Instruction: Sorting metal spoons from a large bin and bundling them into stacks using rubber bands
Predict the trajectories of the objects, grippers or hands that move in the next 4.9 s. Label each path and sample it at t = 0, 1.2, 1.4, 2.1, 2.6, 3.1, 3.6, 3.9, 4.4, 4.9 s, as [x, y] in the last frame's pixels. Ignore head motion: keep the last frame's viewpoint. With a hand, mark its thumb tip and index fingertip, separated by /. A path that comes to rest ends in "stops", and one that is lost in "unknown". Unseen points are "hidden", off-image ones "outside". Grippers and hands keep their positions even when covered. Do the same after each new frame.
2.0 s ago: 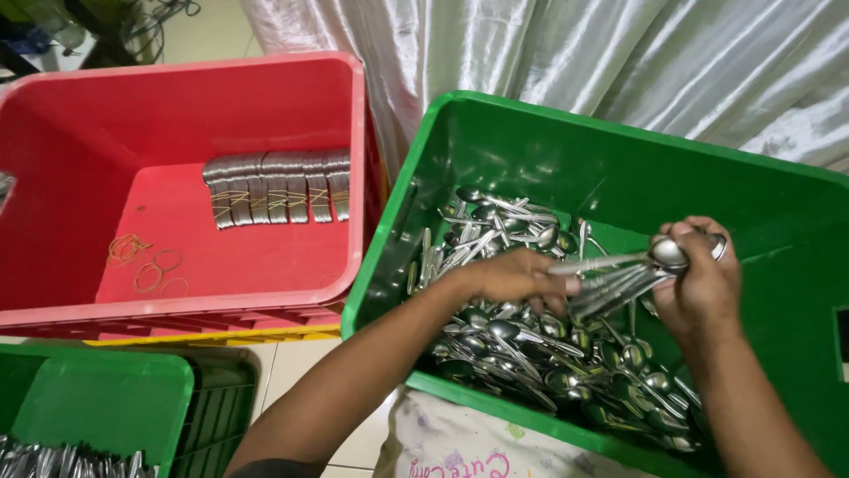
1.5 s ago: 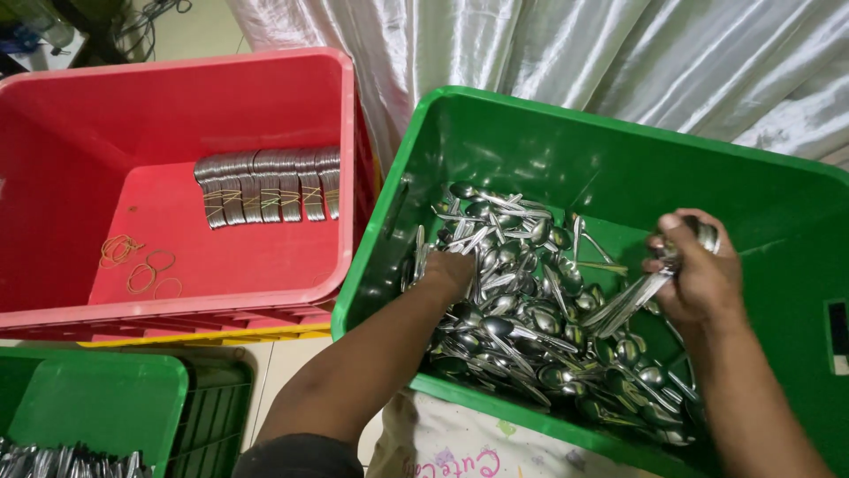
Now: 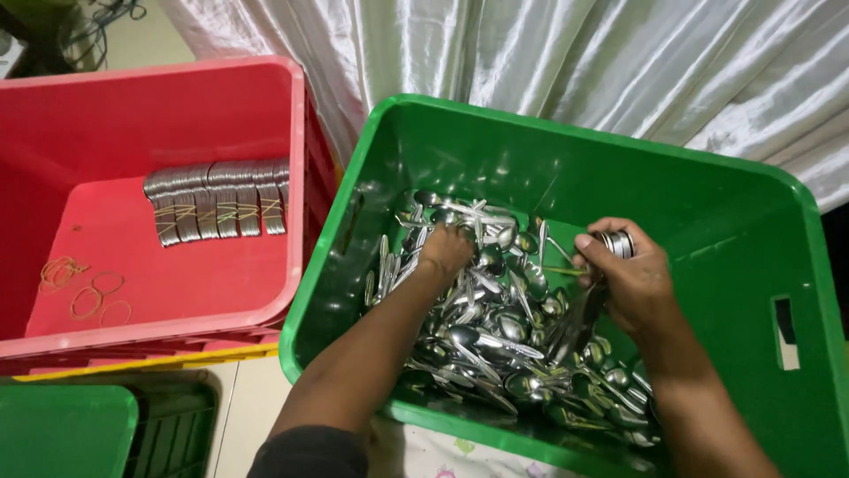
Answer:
stack of metal spoons: [594, 289] [610, 279] [611, 284] [605, 277] [613, 271] [631, 275] [614, 274] [633, 265] [628, 272] [609, 278]
metal spoon: hidden hidden hidden hidden hidden hidden [577, 251] [628, 281] hidden hidden
left hand: [453, 251]/[457, 245] [473, 279]/[462, 259] [461, 265]/[456, 258] [547, 258]/[559, 227] [578, 272]/[587, 253] [464, 291]/[462, 287] [556, 270]/[554, 267] [507, 251]/[505, 243] [485, 262]/[490, 259] [569, 239]/[574, 226]
right hand: [582, 240]/[592, 227] [639, 230]/[643, 217] [636, 229]/[646, 218] [616, 251]/[632, 217] [644, 222]/[665, 210] [673, 223]/[687, 206] [619, 222]/[641, 211] [674, 225]/[690, 214] [664, 217]/[675, 202] [593, 239]/[616, 221]

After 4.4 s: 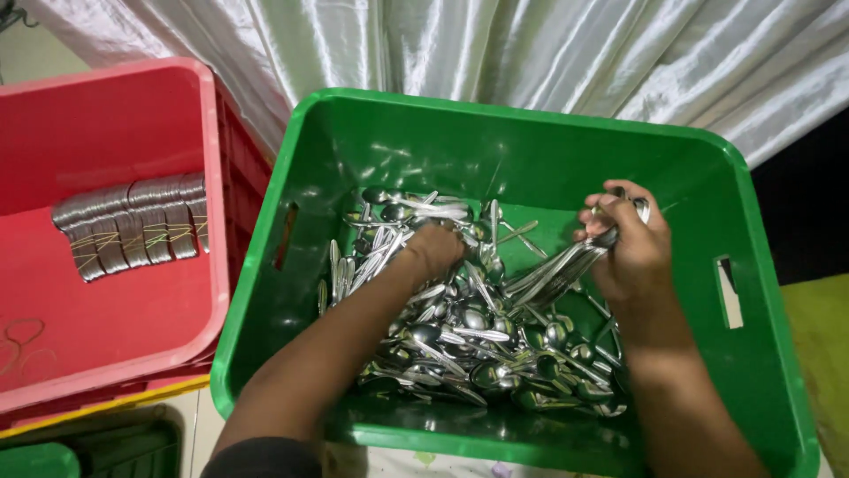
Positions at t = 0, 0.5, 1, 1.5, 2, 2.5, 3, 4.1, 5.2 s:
stack of metal spoons: [578, 256] [560, 265] [546, 274] [555, 272] [557, 266] [607, 251] [609, 260] [606, 259] [534, 277]
metal spoon: hidden [519, 246] [539, 284] hidden hidden hidden hidden hidden hidden
metal spoon: hidden hidden hidden hidden [484, 174] [592, 233] hidden hidden hidden
left hand: [443, 256]/[448, 253] [517, 229]/[522, 215] [543, 233]/[531, 198] [401, 263]/[395, 247] [456, 156]/[446, 169] [548, 233]/[518, 283] [420, 270]/[446, 252] [449, 290]/[473, 277] [534, 230]/[524, 215]
right hand: [608, 198]/[617, 181] [540, 227]/[562, 206] [575, 225]/[584, 200] [577, 221]/[580, 202] [565, 212]/[576, 196] [659, 199]/[669, 196] [659, 203]/[653, 197] [644, 209]/[649, 190] [542, 231]/[555, 214]

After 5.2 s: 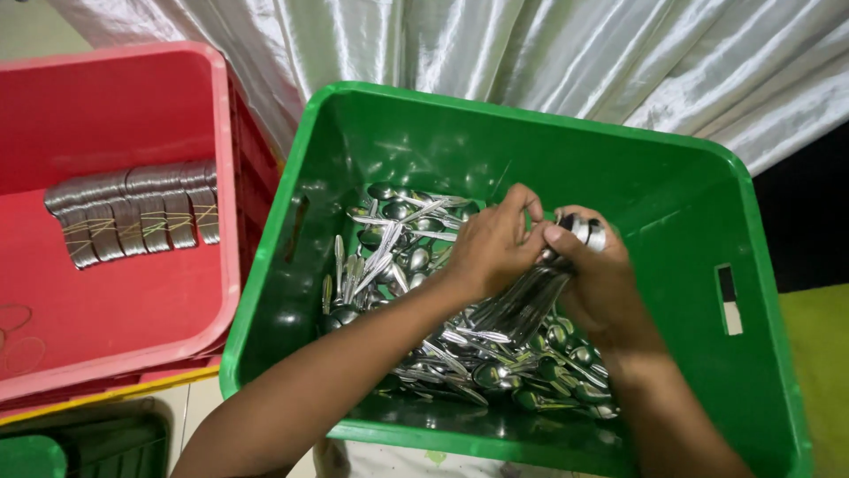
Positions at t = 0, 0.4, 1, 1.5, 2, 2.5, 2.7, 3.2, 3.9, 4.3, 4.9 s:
stack of metal spoons: [541, 279] [569, 265] [564, 271] [557, 272] [565, 271] [570, 270] [572, 269] [587, 257] [561, 343] [565, 354] [561, 353]
left hand: [543, 233]/[533, 217] [562, 270]/[538, 275] [546, 289]/[518, 302] [534, 288]/[507, 302] [549, 304]/[517, 314] [543, 301]/[518, 297] [571, 299]/[544, 322] [590, 305]/[574, 322] [545, 384]/[528, 404] [549, 389]/[528, 413] [551, 389]/[540, 409]
right hand: [552, 233]/[564, 217] [589, 207]/[593, 194] [586, 211]/[593, 203] [578, 216]/[584, 201] [583, 213]/[591, 202] [587, 212]/[595, 201] [602, 207]/[603, 196] [612, 210]/[621, 176] [574, 315]/[608, 264] [588, 313]/[610, 285] [587, 299]/[591, 280]

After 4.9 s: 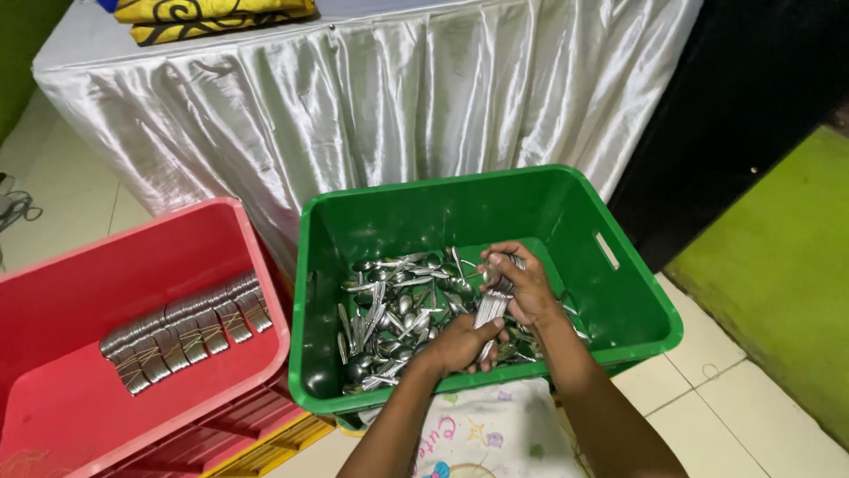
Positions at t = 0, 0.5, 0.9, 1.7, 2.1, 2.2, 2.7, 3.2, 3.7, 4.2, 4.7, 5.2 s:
stack of metal spoons: [495, 299] [485, 293] [461, 282] [487, 343] [477, 337] [482, 340] [474, 321] [421, 279] [421, 282] [436, 286] [447, 295] [460, 293]
yellow rubber band: hidden hidden hidden hidden hidden hidden hidden hidden hidden hidden [454, 293] [486, 281]
left hand: [497, 323]/[499, 344] [494, 310]/[489, 334] [464, 311]/[451, 329] [508, 308]/[511, 315] [492, 289]/[495, 312] [499, 287]/[503, 317] [500, 308]/[507, 343] [436, 290]/[416, 303] [429, 295]/[405, 305] [438, 300]/[425, 308] [439, 296]/[431, 295] [446, 315]/[432, 289]
right hand: [494, 259]/[495, 250] [481, 246]/[485, 239] [471, 311]/[459, 250] [493, 384]/[489, 394] [473, 407]/[464, 373] [469, 403]/[465, 370] [482, 402]/[474, 372] [657, 457]/[649, 451] outside [690, 375]/[674, 374] [449, 289]/[449, 290] [481, 278]/[478, 283]

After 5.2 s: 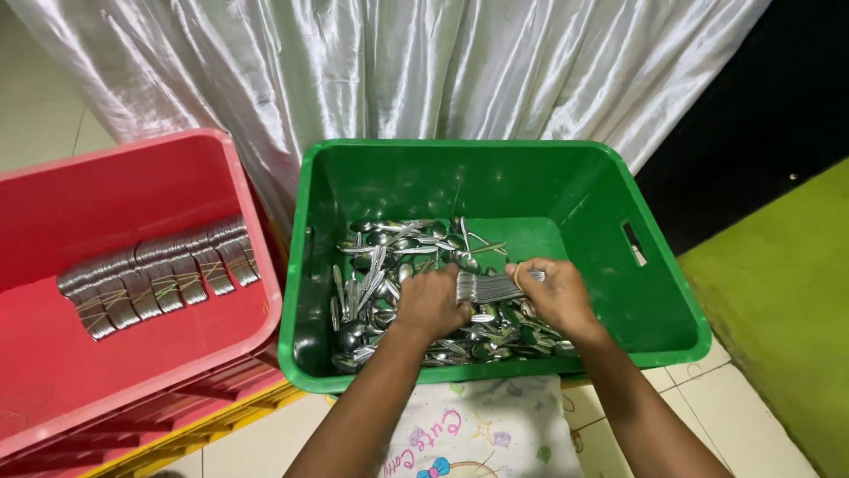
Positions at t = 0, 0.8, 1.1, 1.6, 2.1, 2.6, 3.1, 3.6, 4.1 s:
stack of metal spoons: [486, 287] [515, 318] [470, 253] [405, 219] [477, 268] [455, 245] [466, 266] [458, 250] [451, 246]
yellow rubber band: [519, 279] [510, 296] [498, 275] [495, 250] [502, 242] [498, 288] [491, 263] [477, 272] [469, 261]
left hand: [467, 309]/[453, 278] [482, 325]/[472, 290] [468, 287]/[443, 264] [432, 249]/[433, 252] [453, 280]/[429, 261] [456, 277]/[435, 263] [447, 289]/[426, 266] [445, 282]/[426, 264] [444, 277]/[432, 261]
right hand: [515, 275]/[509, 279] [519, 282]/[494, 261] [547, 281]/[538, 291] [564, 310]/[570, 262] [505, 221]/[502, 198] [554, 327]/[547, 357] [508, 260]/[510, 223] [525, 320]/[518, 324] [508, 280]/[510, 239]

